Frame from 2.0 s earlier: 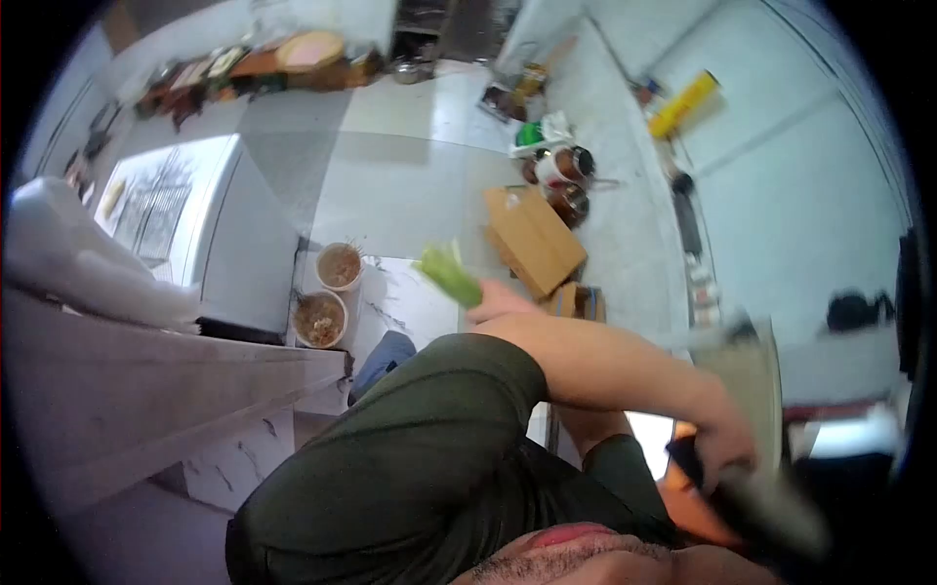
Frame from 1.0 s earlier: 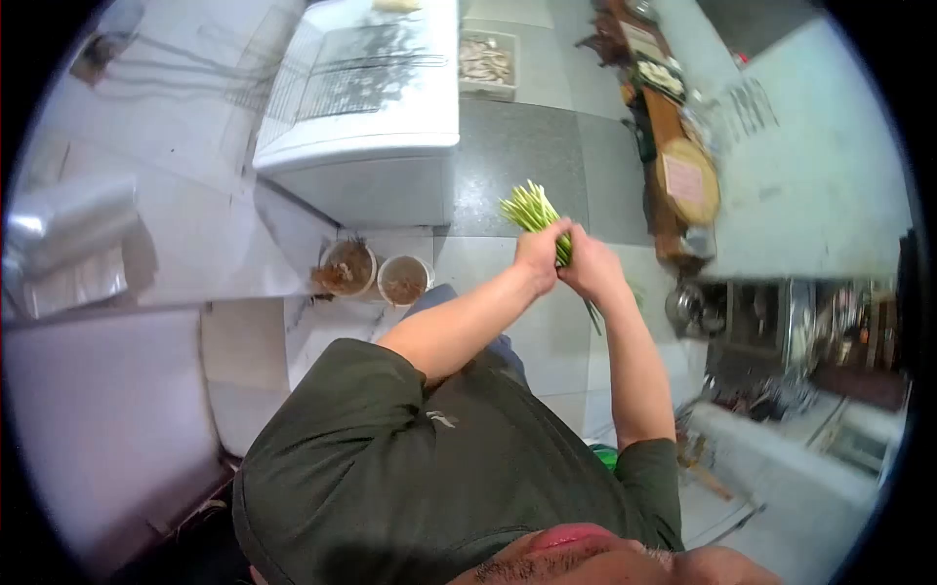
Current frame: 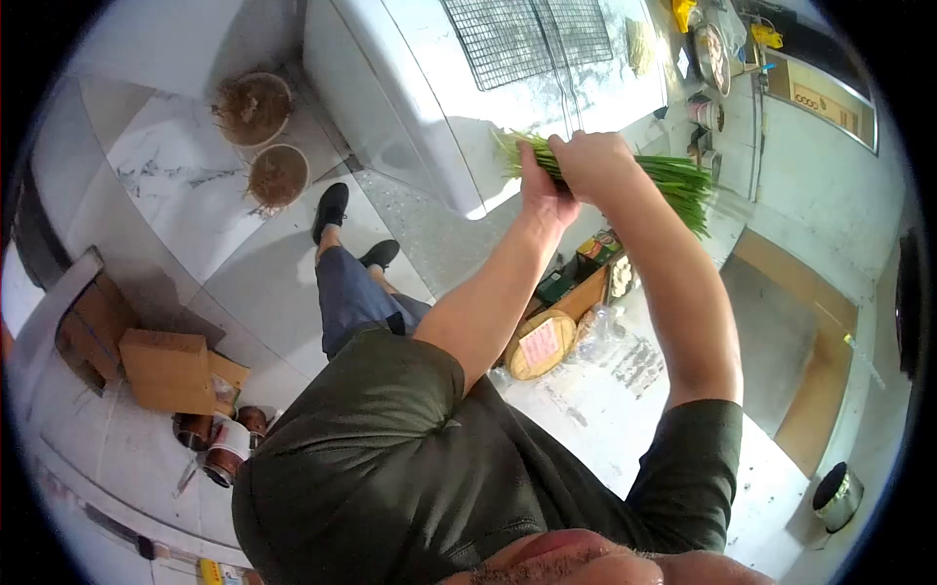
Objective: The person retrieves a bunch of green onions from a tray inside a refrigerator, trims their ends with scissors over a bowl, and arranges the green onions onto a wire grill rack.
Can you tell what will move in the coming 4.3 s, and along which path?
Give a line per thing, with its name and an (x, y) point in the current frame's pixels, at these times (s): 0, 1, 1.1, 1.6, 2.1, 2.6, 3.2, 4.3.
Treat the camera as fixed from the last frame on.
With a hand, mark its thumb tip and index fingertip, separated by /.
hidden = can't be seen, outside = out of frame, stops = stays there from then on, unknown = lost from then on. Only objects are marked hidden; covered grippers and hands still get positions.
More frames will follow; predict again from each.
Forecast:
bunch of green onions: (608, 173) (591, 192) (601, 210) (621, 259) (608, 259) (609, 251) (597, 207) (598, 149)
left hand: (518, 142)/(565, 131) (581, 156)/(594, 160) (596, 171)/(602, 172) (640, 213)/(634, 197) (632, 228)/(629, 225) (618, 211)/(624, 209) (600, 174)/(612, 181) (522, 133)/(563, 119)
right hand: (573, 174)/(565, 147) (604, 222)/(603, 162) (612, 231)/(612, 177) (634, 179)/(638, 176) (840, 233)/(834, 224) (633, 207)/(632, 202) (604, 237)/(605, 172) (599, 173)/(559, 125)

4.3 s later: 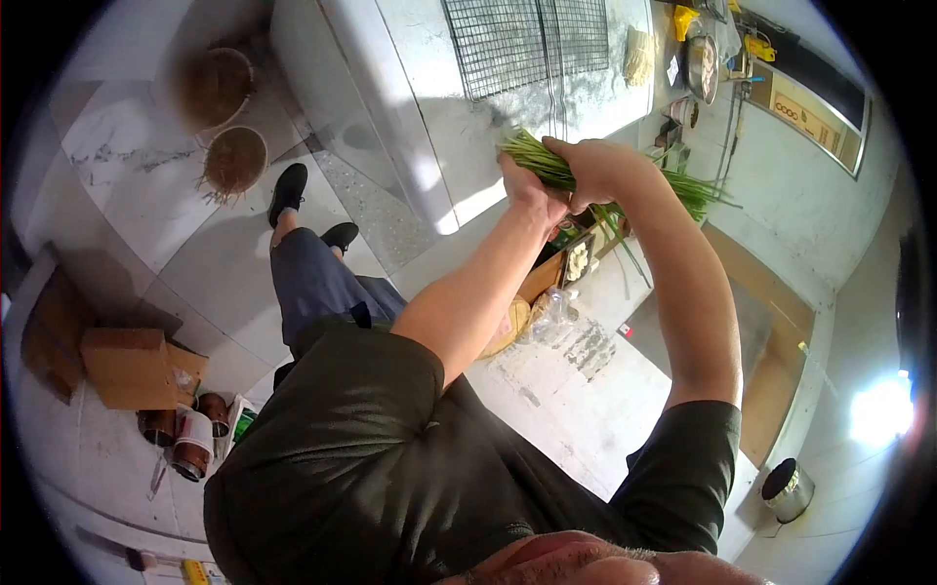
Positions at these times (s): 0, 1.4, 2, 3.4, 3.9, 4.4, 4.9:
bunch of green onions: (586, 175) (605, 206) (624, 327) (685, 272) (714, 217) (724, 178) (736, 151)
left hand: (506, 146)/(552, 137) (613, 177)/(618, 182) (644, 329)/(646, 313) (699, 261)/(697, 265) (725, 205)/(724, 209) (738, 166)/(736, 172) (744, 144)/(739, 136)
right hand: (584, 203)/(548, 145) (606, 221)/(622, 184) (618, 322)/(624, 312) (685, 270)/(684, 266) (711, 217)/(710, 212) (725, 179)/(723, 174) (737, 153)/(735, 147)

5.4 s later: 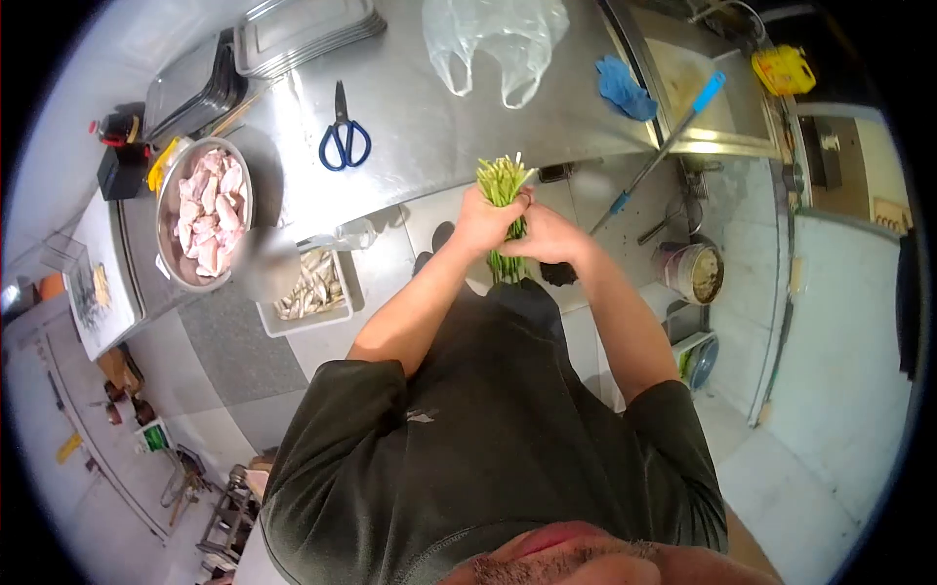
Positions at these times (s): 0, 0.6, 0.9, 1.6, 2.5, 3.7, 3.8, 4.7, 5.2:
bunch of green onions: (505, 216) (327, 225) (298, 232) (319, 144) (645, 259) (737, 271) (735, 271) (710, 264) (709, 259)
blue-handled scissors: (344, 132) (339, 130) (366, 127) (471, 133) (660, 360) (728, 316) (724, 312) (702, 297) (699, 296)
left hand: (523, 196)/(525, 193) (282, 199)/(288, 203) (244, 220)/(247, 225) (253, 136)/(259, 141) (667, 257)/(661, 243) (737, 292)/(738, 285) (735, 289)/(735, 284) (709, 279)/(708, 275) (707, 275)/(707, 268)
right hand: (504, 244)/(502, 204) (337, 168)/(325, 152) (368, 159)/(366, 141) (479, 157)/(482, 135) (665, 370)/(662, 364) (741, 314)/(727, 319) (737, 311)/(723, 317) (716, 296)/(703, 305) (712, 295)/(699, 303)

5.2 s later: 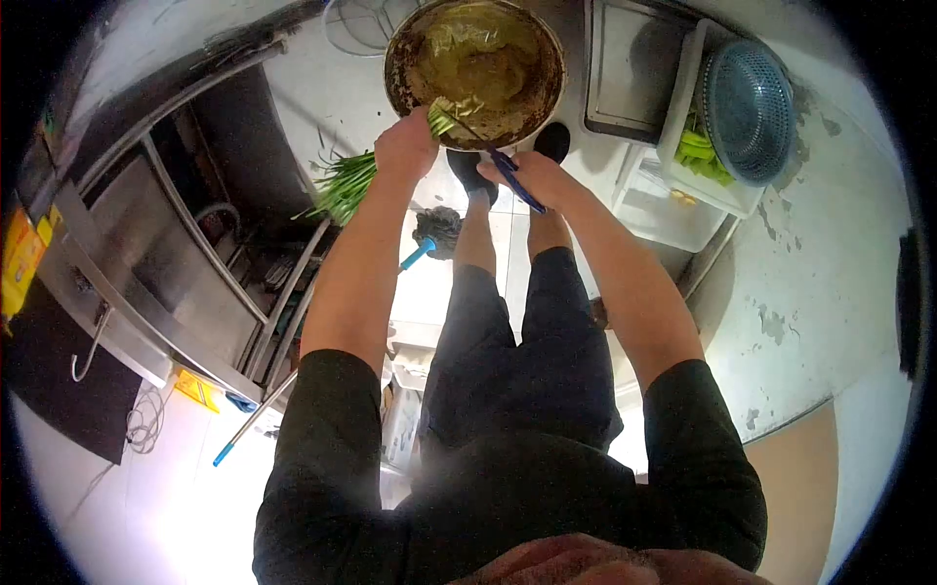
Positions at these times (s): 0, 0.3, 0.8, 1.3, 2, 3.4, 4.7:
bunch of green onions: (373, 167) (382, 165) (383, 162) (377, 158) (398, 168) (446, 190) (398, 162)
blue-handled scissors: (498, 161) (492, 161) (499, 157) (494, 157) (493, 164) (461, 170) (490, 109)
left hand: (436, 136)/(419, 122) (441, 150)/(427, 132) (440, 155)/(432, 126) (434, 154)/(431, 129) (435, 140)/(428, 123) (423, 117)/(430, 121) (372, 145)/(382, 147)
right hand: (481, 174)/(512, 176) (472, 176)/(501, 184) (478, 170)/(511, 167) (473, 168)/(508, 176) (468, 163)/(493, 191) (439, 219)/(441, 216) (457, 123)/(494, 114)

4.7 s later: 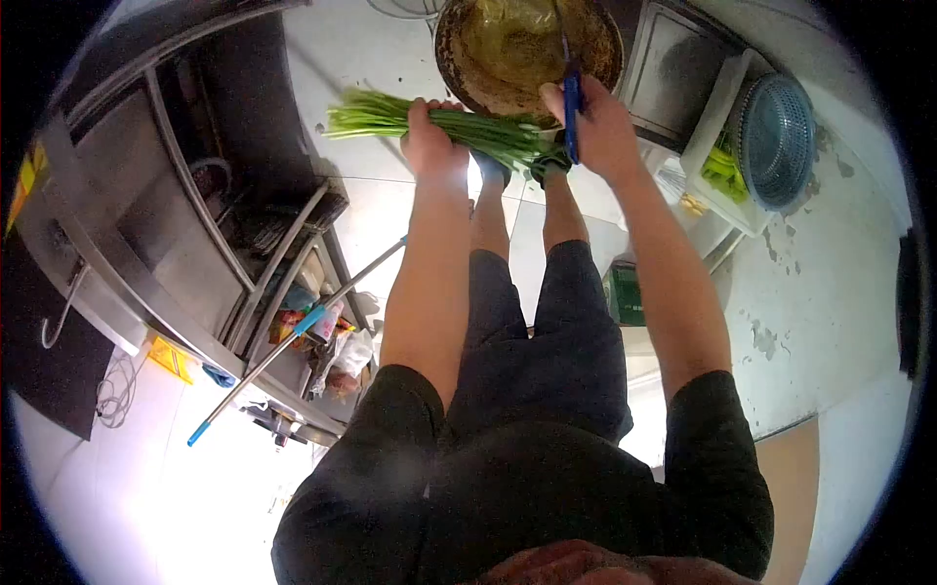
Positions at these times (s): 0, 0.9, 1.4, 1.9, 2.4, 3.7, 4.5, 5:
bunch of green onions: (444, 126) (442, 122) (447, 121) (438, 114) (424, 114) (434, 101) (427, 110) (428, 107)
blue-handled scissors: (571, 88) (528, 174) (538, 160) (540, 165) (532, 174) (540, 146) (538, 153) (534, 139)
left hand: (417, 102)/(428, 106) (437, 130)/(426, 126) (457, 132)/(444, 133) (447, 125)/(434, 129) (435, 106)/(436, 111) (427, 78)/(440, 87) (402, 96)/(417, 100) (406, 92)/(421, 96)
right hand: (540, 93)/(568, 94) (504, 195)/(532, 174) (515, 160)/(532, 181) (518, 175)/(543, 177) (515, 185)/(542, 189) (521, 140)/(533, 186) (523, 154)/(533, 177) (521, 140)/(529, 166)

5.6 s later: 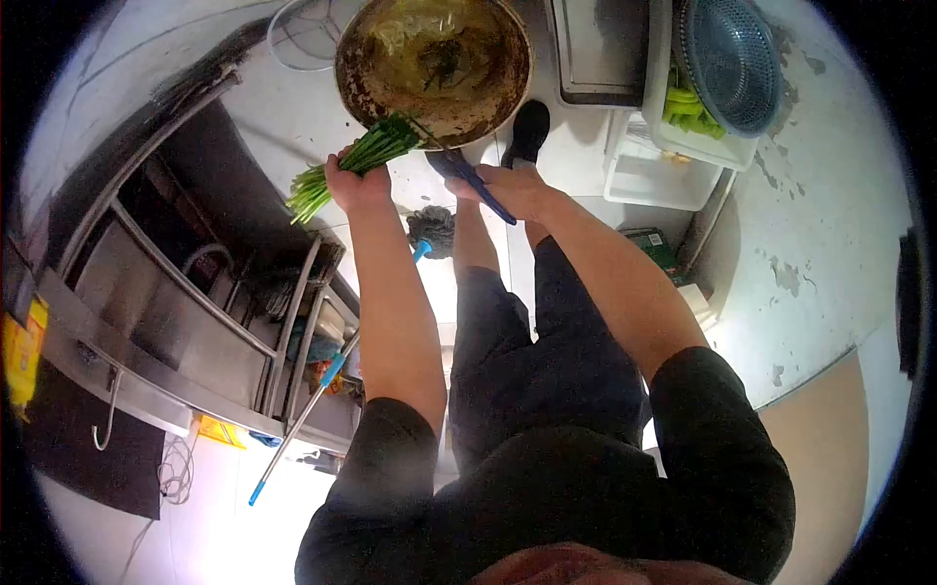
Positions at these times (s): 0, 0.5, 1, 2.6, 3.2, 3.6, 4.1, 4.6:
bunch of green onions: (356, 161) (356, 165) (336, 170) (330, 417) (466, 473) (481, 483) (499, 497) (483, 506)
blue-handled scissors: (463, 170) (462, 143) (510, 133) (614, 130) (369, 433) (315, 468) hidden hidden
left hand: (327, 157)/(340, 155) (329, 159)/(340, 158) (312, 164)/(324, 164) (346, 424)/(349, 414) (468, 473)/(471, 469) (479, 484)/(483, 481) (492, 497)/(497, 492) (487, 503)/(488, 501)
right hand: (443, 182)/(470, 189) (439, 156)/(466, 170) (511, 131)/(498, 146) (646, 150)/(649, 136) (385, 442)/(371, 426) (321, 471)/(316, 461) (318, 470)/(307, 468) (491, 511)/(486, 505)

